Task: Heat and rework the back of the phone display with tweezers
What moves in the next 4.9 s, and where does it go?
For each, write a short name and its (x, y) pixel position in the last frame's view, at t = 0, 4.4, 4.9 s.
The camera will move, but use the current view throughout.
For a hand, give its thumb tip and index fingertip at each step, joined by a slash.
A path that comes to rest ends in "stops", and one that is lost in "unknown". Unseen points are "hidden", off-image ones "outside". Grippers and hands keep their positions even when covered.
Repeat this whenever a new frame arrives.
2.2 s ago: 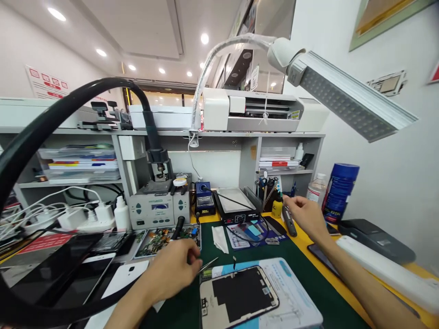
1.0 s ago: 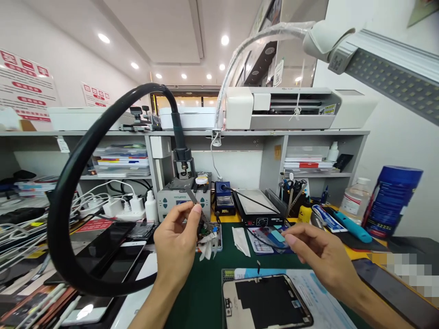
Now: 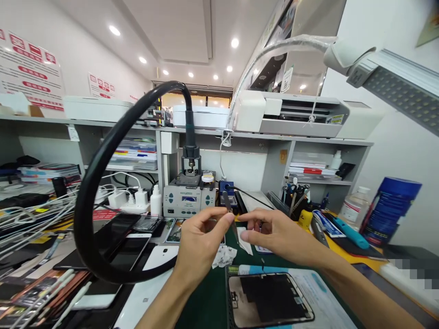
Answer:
metal tweezers: (228, 210) hidden (373, 274)

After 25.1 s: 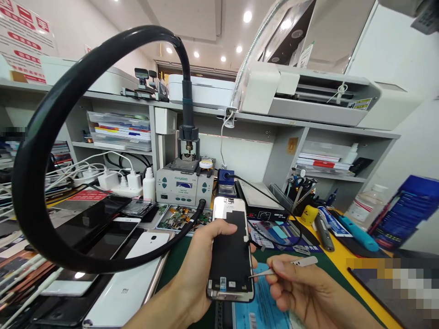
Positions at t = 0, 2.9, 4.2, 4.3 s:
metal tweezers: (284, 267) (274, 262) (275, 257) (276, 257)
right hand: (266, 258)/(268, 264) (268, 253)/(271, 252) (272, 247)/(275, 246) (275, 251)/(276, 248)

